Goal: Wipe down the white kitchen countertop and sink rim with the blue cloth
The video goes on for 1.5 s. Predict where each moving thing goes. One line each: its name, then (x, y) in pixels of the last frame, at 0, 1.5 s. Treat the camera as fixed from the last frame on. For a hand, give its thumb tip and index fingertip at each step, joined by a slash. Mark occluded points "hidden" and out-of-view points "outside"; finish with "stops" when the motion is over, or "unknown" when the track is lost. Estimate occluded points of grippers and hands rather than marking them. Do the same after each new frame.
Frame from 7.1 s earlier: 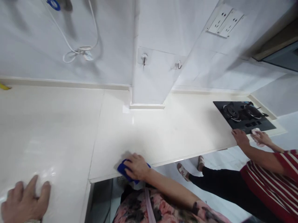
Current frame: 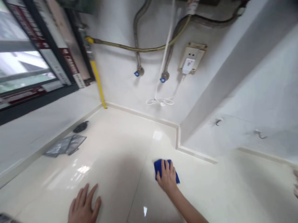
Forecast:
blue cloth: (166, 170) (125, 197)
left hand: (97, 202)/(94, 190) (90, 207)/(84, 194)
right hand: (160, 174)/(162, 162) (127, 210)/(110, 201)

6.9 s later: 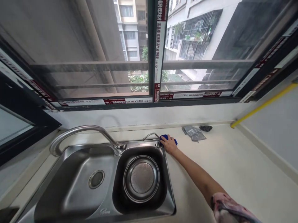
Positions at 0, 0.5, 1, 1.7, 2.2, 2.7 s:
blue cloth: (168, 140) (176, 169) (211, 221) (211, 217) (210, 219) outside
right hand: (165, 145)/(160, 142) (172, 177)/(165, 172) outside/(202, 209) (207, 221)/(206, 201) outside/(211, 213) outside

